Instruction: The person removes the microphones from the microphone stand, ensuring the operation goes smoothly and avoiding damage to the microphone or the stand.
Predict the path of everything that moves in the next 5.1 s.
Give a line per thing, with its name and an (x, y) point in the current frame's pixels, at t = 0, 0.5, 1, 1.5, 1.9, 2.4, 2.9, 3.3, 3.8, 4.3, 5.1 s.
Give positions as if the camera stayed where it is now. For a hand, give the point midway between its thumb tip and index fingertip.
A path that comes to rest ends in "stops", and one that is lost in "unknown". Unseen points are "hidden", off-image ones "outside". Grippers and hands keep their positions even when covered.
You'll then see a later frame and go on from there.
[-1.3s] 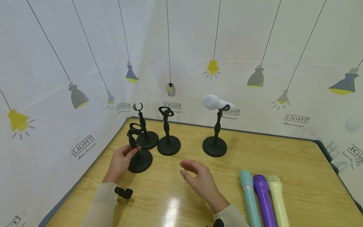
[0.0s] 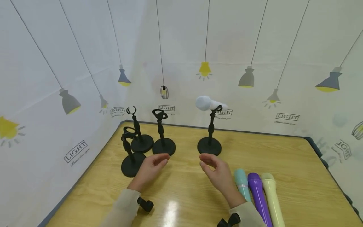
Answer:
black microphone stand: (211, 133) (211, 133) (211, 133) (211, 133) (212, 135) (213, 144) (211, 152) (211, 160) (212, 168) stops
white microphone: (212, 104) (212, 104) (212, 104) (211, 104) (211, 107) (212, 114) (209, 121) (209, 129) (211, 136) stops
left hand: (170, 155) (191, 148) (202, 139) (211, 134) (213, 137) (214, 146) (212, 154) (213, 162) (213, 169) stops
right hand: (199, 157) (216, 153) (227, 152) (231, 153) (232, 154) (231, 153) (227, 150) (226, 147) (218, 138) (202, 137) (198, 135)

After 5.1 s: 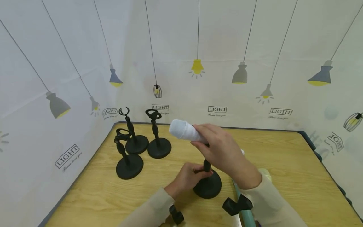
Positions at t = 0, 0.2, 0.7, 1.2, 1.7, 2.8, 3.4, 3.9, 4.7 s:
white microphone: (204, 137) (202, 135) (182, 129) (157, 126) (173, 127) (235, 141) (257, 164) (268, 179) (281, 196)
right hand: (193, 134) (191, 133) (173, 128) (155, 126) (170, 125) (226, 134) (246, 152) (257, 163) (276, 177)

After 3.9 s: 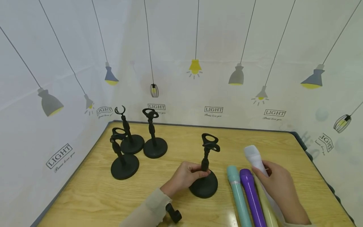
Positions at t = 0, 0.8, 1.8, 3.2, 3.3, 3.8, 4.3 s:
white microphone: (265, 178) (277, 195) (278, 201) (290, 201) stops
right hand: (253, 162) (270, 176) (272, 186) (226, 161) (218, 160) (202, 158) (202, 158)

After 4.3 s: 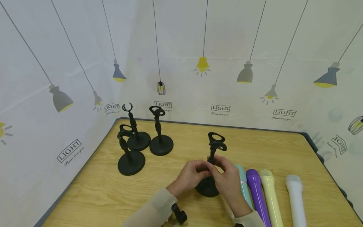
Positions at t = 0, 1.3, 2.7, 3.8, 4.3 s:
black microphone stand: (211, 165) (211, 168) (182, 160) (156, 155) (154, 155)
left hand: (212, 167) (213, 168) (186, 159) (161, 154) (159, 154)
right hand: (207, 157) (210, 159) (203, 159) (189, 162) (190, 162)

